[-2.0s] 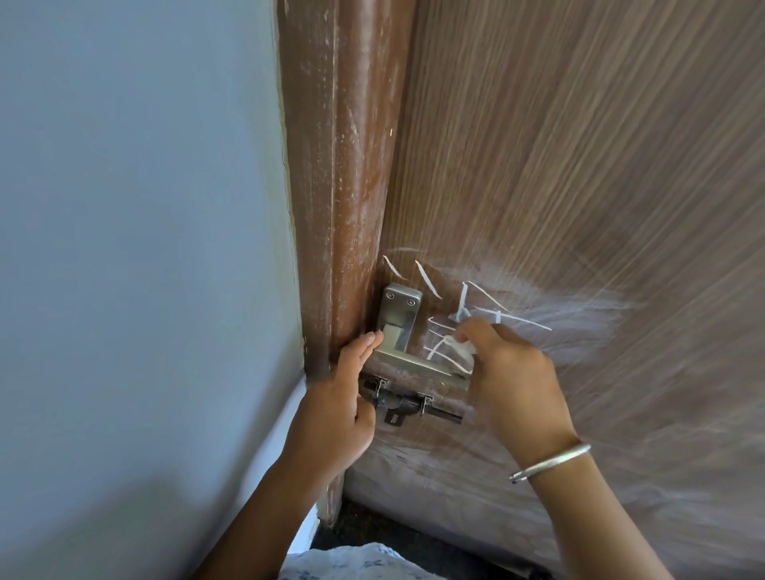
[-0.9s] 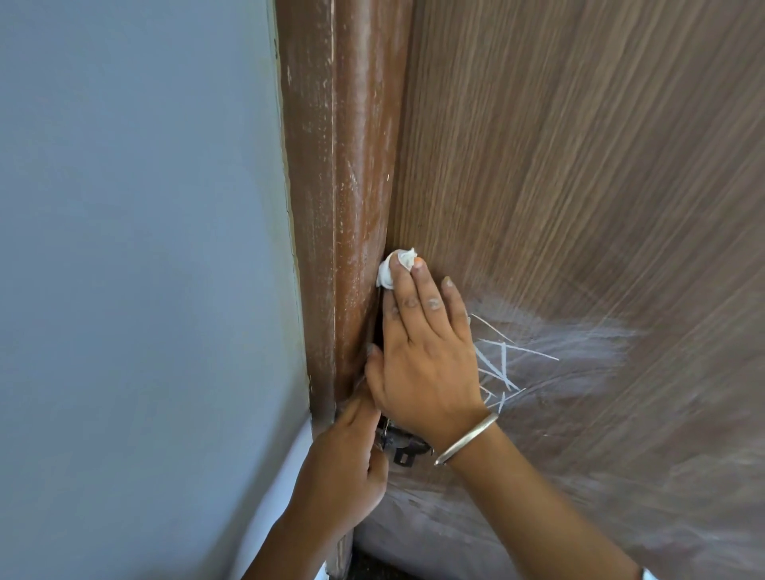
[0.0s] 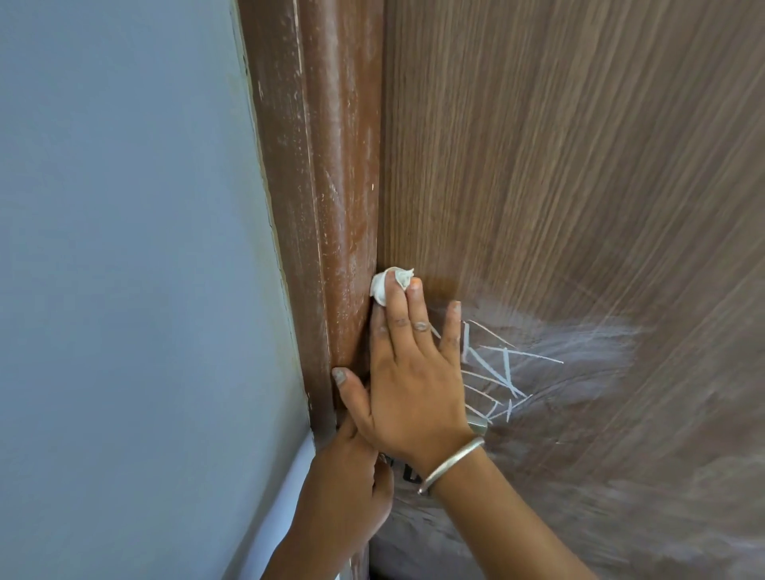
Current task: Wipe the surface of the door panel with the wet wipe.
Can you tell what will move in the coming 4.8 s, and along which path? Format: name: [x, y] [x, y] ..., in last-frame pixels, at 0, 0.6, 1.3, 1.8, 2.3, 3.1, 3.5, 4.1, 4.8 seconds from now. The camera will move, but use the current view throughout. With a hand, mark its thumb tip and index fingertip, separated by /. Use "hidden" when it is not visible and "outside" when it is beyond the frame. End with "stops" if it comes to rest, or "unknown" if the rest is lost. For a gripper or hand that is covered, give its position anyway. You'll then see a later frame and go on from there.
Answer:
crumpled white wet wipe: [391, 283] [434, 269] [513, 294] [566, 319] [587, 347] [416, 309] [422, 305] [380, 325] [385, 279]
left hand: [393, 454]/[393, 426] [390, 451]/[400, 388] [383, 461]/[397, 386] [376, 466]/[397, 388] [382, 473]/[397, 393] [395, 487]/[399, 432] [396, 460]/[399, 407] [378, 467]/[366, 430] [393, 455]/[392, 434]
right hand: [339, 361]/[385, 297] [351, 355]/[424, 275] [418, 364]/[499, 297] [461, 370]/[549, 323] [477, 386]/[564, 349] [352, 399]/[411, 325] [340, 395]/[409, 322] [304, 425]/[373, 337] [311, 384]/[376, 293]

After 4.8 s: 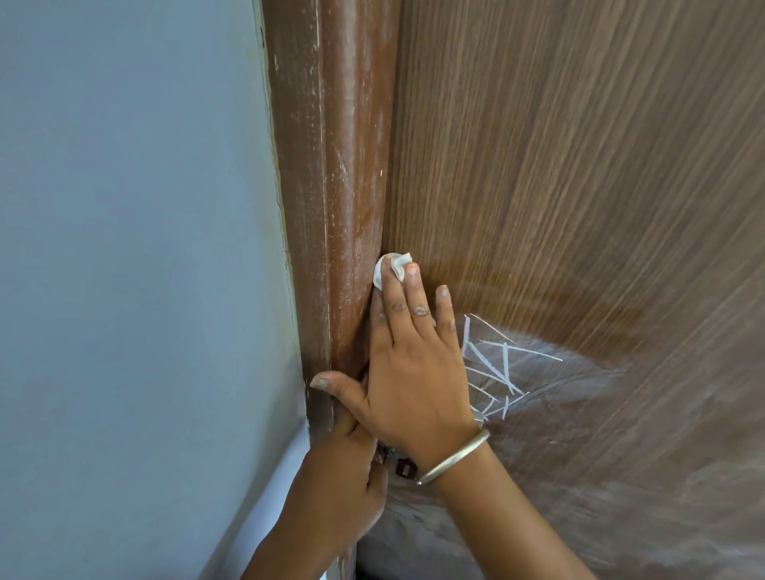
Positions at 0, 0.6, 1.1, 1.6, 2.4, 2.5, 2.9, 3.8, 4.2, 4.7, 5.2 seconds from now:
crumpled white wet wipe: [391, 268] [468, 307] [444, 319] [437, 326] [484, 317] [542, 326] [487, 341] [513, 368] [522, 355] [493, 345] [434, 366]
left hand: [390, 445]/[389, 424] [395, 450]/[399, 378] [394, 454]/[402, 383] [393, 452]/[392, 383] [383, 462]/[396, 381] stops
right hand: [313, 367]/[381, 281] [357, 372]/[444, 318] [365, 393]/[435, 340] [376, 405]/[434, 348] [400, 385]/[475, 322] [437, 379]/[522, 331] [417, 404]/[483, 345] [454, 428]/[502, 374] [444, 411]/[509, 355] [448, 404]/[486, 346] [421, 419]/[431, 366]

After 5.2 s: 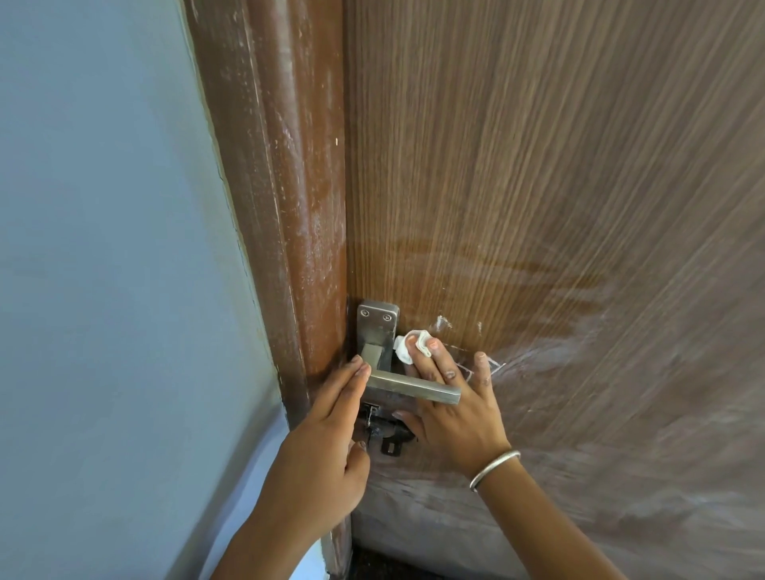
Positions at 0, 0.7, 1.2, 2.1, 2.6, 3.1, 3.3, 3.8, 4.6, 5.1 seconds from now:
crumpled white wet wipe: [411, 344] [497, 331] [426, 324] [456, 329] [404, 326] [445, 339] [510, 350] [405, 329] [503, 340] [554, 306]
right hand: [401, 397]/[408, 344] [470, 374]/[491, 330] [432, 328]/[434, 338] [460, 336]/[451, 327] [423, 334]/[419, 353] [447, 348]/[458, 361] [510, 353]/[518, 356] [428, 355]/[421, 365] [506, 335]/[516, 334] [562, 308]/[572, 306]

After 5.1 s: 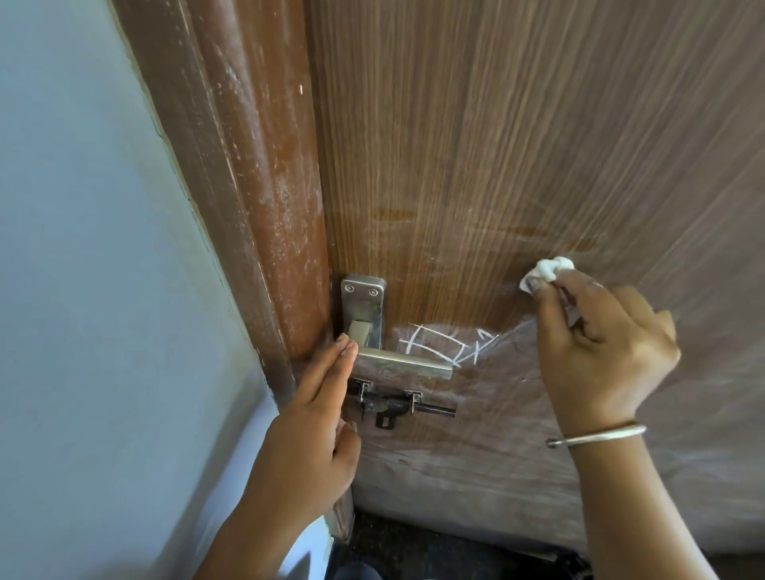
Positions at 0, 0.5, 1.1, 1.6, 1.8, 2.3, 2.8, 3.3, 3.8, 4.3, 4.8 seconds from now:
crumpled white wet wipe: [546, 273] [564, 297] [514, 320] [451, 339] [410, 332] [488, 326] [407, 322] [383, 366] [513, 345] [464, 358] [409, 369]
right hand: [555, 274]/[566, 272] [570, 302]/[578, 303] [518, 320]/[522, 324] [461, 364]/[459, 340] [407, 377]/[407, 332] [444, 368]/[494, 328] [375, 379]/[407, 325] [384, 410]/[398, 361] [458, 377]/[525, 347] [425, 396]/[469, 360] [421, 409]/[420, 368]

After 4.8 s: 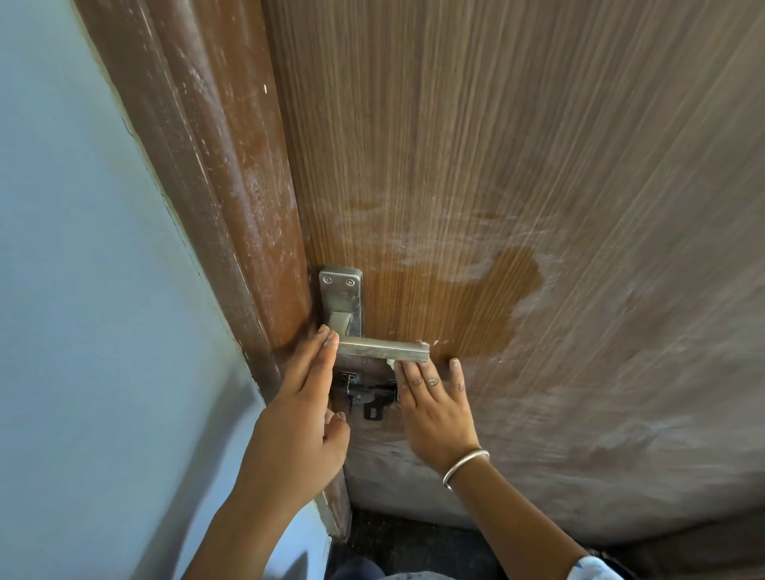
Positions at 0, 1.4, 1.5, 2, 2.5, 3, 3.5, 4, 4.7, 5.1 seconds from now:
crumpled white wet wipe: [393, 362] [496, 318] [463, 317] [517, 304] [492, 258] [362, 249] [403, 227] [478, 263] [535, 266] [537, 333]
left hand: [343, 416]/[337, 331] [341, 418]/[338, 334] [341, 419]/[338, 333] [341, 420]/[340, 334] [344, 420]/[341, 334] [342, 416]/[337, 332] [339, 410]/[333, 328] [345, 408]/[329, 324] [427, 434]/[415, 347] [459, 446]/[451, 358]
right hand: [408, 401]/[404, 361] [442, 357]/[501, 316] [421, 362]/[468, 316] [459, 342]/[523, 300] [455, 302]/[496, 256] [392, 273]/[357, 238] [382, 290]/[404, 229] [447, 314]/[478, 259] [552, 288]/[538, 256] [558, 360]/[542, 340]

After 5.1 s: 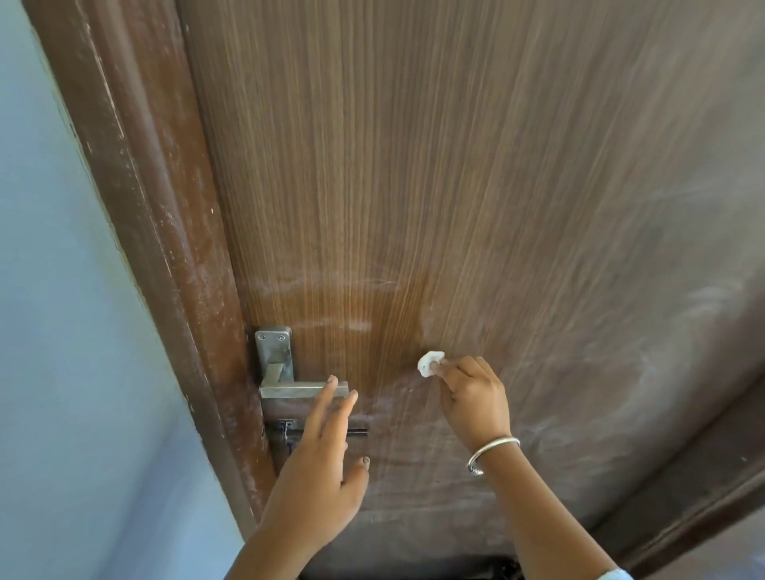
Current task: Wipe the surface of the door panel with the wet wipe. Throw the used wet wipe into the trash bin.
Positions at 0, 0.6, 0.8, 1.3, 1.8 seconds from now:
crumpled white wet wipe: [430, 364] [470, 443] [535, 496] outside outside
left hand: [373, 457]/[359, 387] [449, 431]/[453, 419] [518, 497]/[515, 495] outside outside
right hand: [448, 382]/[433, 368] [475, 446]/[485, 426] [546, 507]/[539, 491] outside outside

